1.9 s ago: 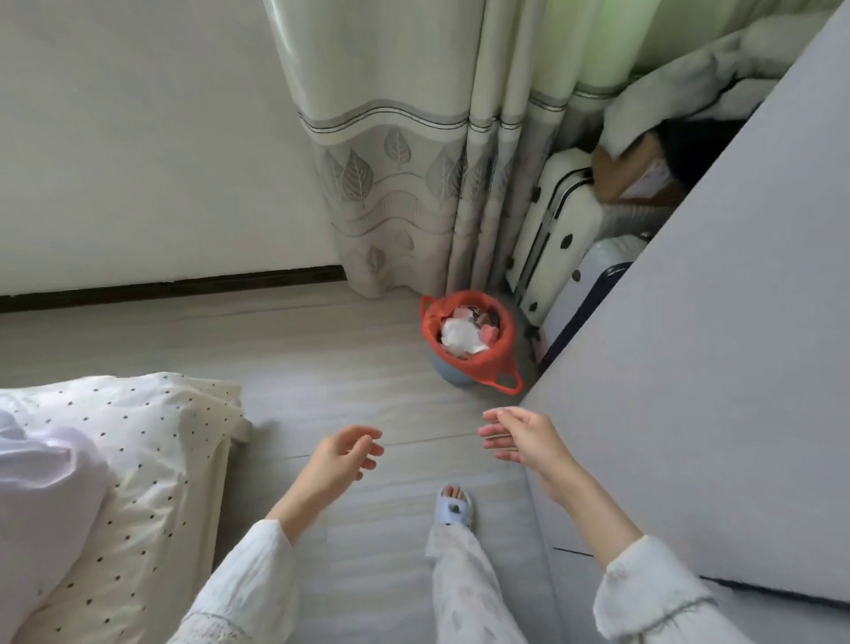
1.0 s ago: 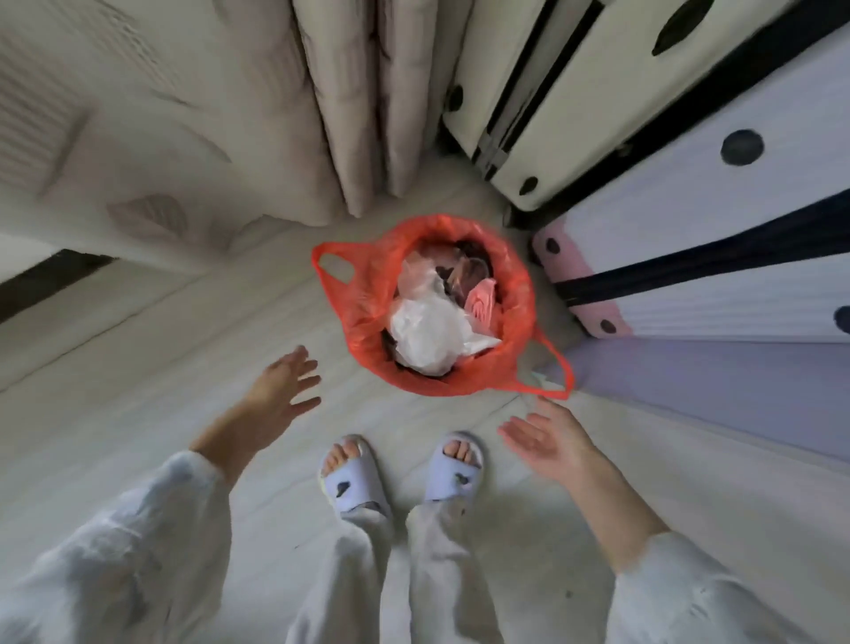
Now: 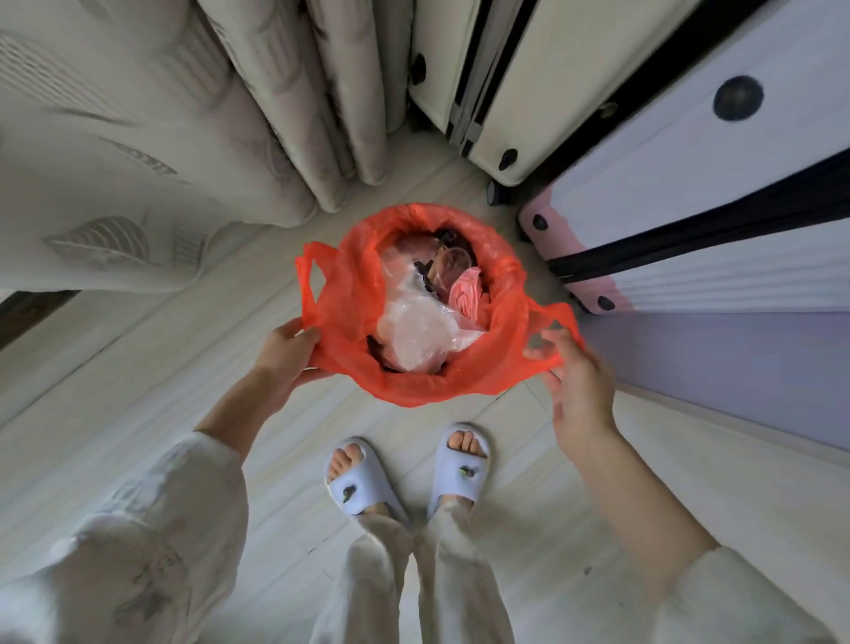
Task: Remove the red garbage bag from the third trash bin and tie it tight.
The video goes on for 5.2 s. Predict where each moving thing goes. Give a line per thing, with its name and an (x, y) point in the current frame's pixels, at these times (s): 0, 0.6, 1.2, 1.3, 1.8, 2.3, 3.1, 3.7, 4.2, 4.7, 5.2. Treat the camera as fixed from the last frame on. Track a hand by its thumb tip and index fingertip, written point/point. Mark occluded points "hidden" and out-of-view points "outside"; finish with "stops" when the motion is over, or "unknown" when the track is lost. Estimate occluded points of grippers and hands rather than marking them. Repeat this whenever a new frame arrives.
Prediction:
red garbage bag: (428, 305) (439, 295) (462, 341) (473, 366) hidden outside outside (395, 531) (378, 545) (378, 528) (371, 532)
left hand: (316, 335)/(325, 322) (359, 308)/(354, 298) (329, 353)/(354, 335) unknown
right hand: (543, 331)/(541, 332) (573, 260)/(544, 275) outside/(785, 202) unknown

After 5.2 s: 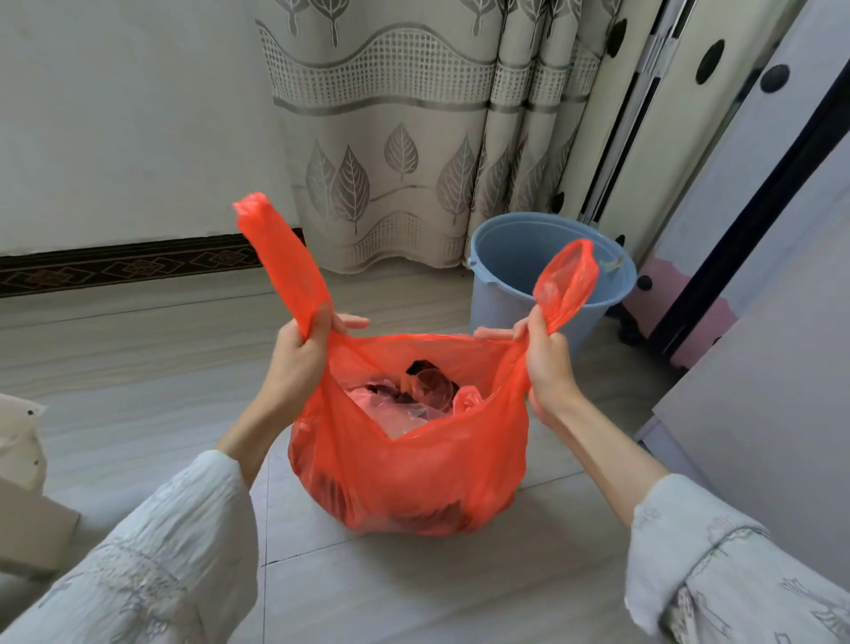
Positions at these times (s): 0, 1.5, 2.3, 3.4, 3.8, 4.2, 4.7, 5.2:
red garbage bag: (412, 438) (411, 431) (426, 464) (423, 508) (423, 508) (420, 512) (418, 513) (417, 499)
left hand: (327, 300)/(354, 332) (313, 320)/(336, 343) (325, 312)/(340, 339) (379, 388)/(382, 395) (395, 387)/(397, 409) (411, 418)/(401, 433) (391, 409)/(388, 419) (392, 423)/(427, 433)
right hand: (531, 308)/(519, 338) (534, 336)/(504, 337) (512, 312)/(497, 342) (447, 359)/(447, 404) (441, 413)/(447, 421) (411, 375)/(427, 415) (418, 422)/(427, 425) (436, 399)/(446, 378)

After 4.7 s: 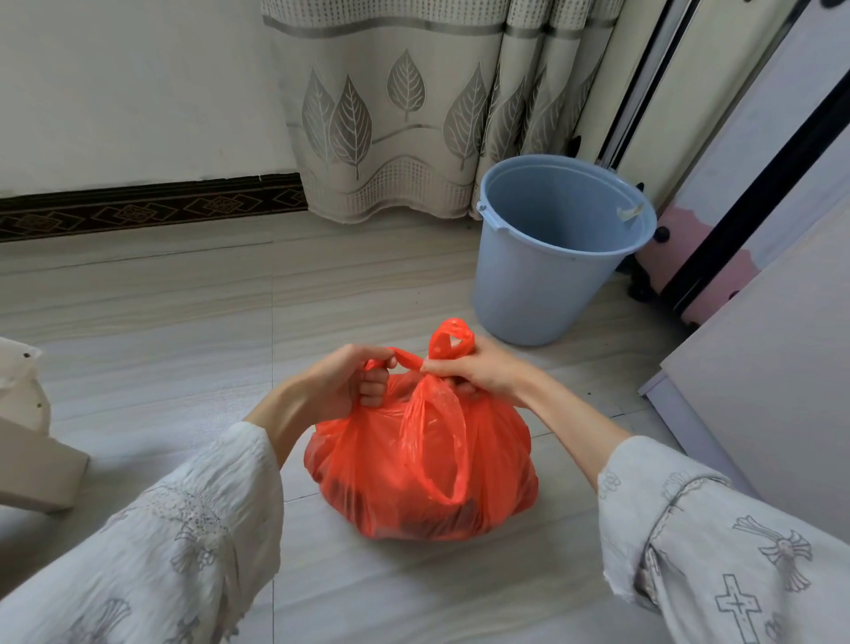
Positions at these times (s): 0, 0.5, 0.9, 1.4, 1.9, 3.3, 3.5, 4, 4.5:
red garbage bag: (422, 458) (422, 445) (422, 437) (423, 444) (426, 426) (435, 460) (434, 463) (433, 466) (472, 424)
left hand: (395, 357)/(393, 366) (397, 371)/(433, 381) (362, 306)/(338, 271) (395, 334)/(387, 340) (341, 254)/(368, 270) (332, 314)/(356, 343) (334, 320)/(349, 335) (386, 352)/(404, 366) (485, 304)/(488, 347)
right hand: (424, 370)/(432, 372) (442, 347)/(453, 326) (457, 327)/(450, 315) (452, 336)/(441, 328) (492, 287)/(467, 296) (516, 370)/(512, 412) (499, 377)/(508, 404) (476, 369)/(452, 387) (563, 343)/(574, 333)

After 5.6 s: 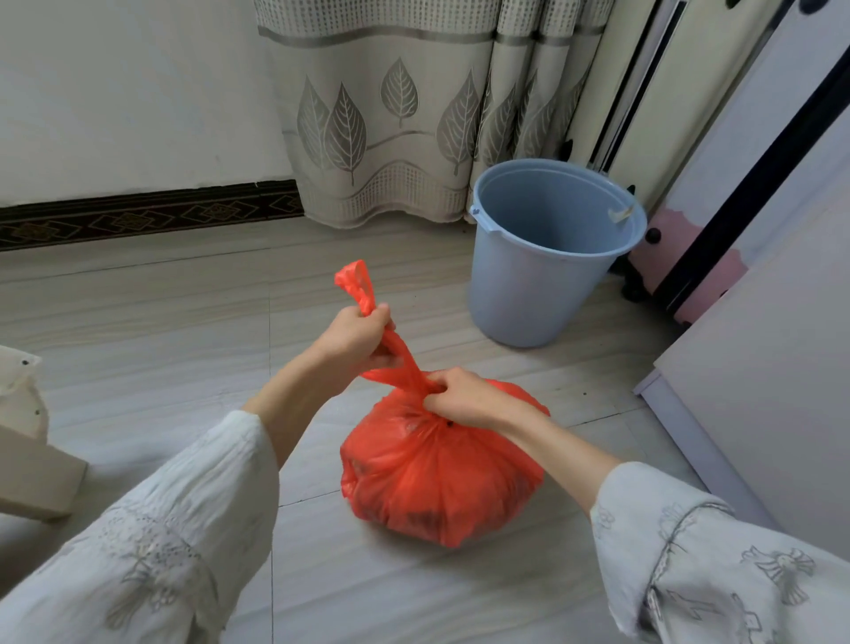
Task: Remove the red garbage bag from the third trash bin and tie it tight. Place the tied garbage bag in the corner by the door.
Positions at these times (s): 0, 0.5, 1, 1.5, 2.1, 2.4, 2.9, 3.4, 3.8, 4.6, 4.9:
red garbage bag: (438, 462) (433, 471) (440, 461) (438, 447) (434, 465) (432, 460) (427, 464) (431, 472) (439, 477) (482, 463) (463, 388)
left hand: (387, 304)/(394, 326) (417, 373)/(404, 344) (436, 371)/(421, 401) (426, 378)/(435, 396) (466, 402)/(465, 387) (440, 403)/(439, 407) (444, 405)/(442, 402) (426, 404)/(422, 414) (426, 412)/(413, 417) (439, 403)/(427, 409) (432, 398)/(413, 407)
right hand: (424, 401)/(403, 397) (424, 398)/(428, 417) (471, 361)/(466, 384) (461, 379)/(467, 394) (455, 370)/(456, 395) (451, 399)/(456, 402) (453, 385)/(451, 383) (441, 409)/(432, 391) (455, 346)/(446, 363) (572, 339)/(596, 353) (573, 299)/(592, 312)

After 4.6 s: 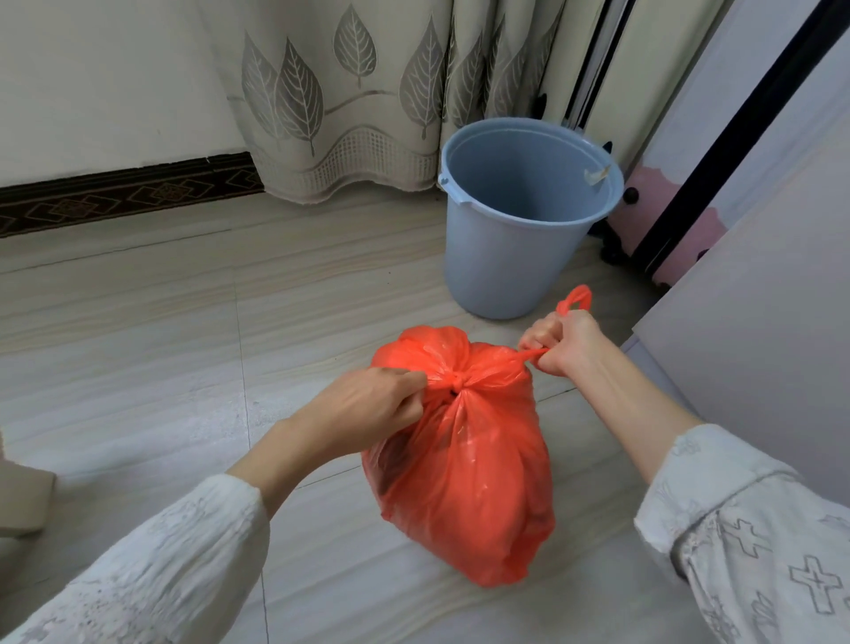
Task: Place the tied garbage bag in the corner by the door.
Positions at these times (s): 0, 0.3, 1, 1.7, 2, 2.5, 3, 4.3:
red garbage bag: (462, 449) (435, 379) hidden hidden hidden hidden hidden hidden
left hand: (414, 391)/(401, 399) (404, 390)/(383, 403) unknown
right hand: (550, 313)/(574, 327) (548, 274)/(567, 290) unknown

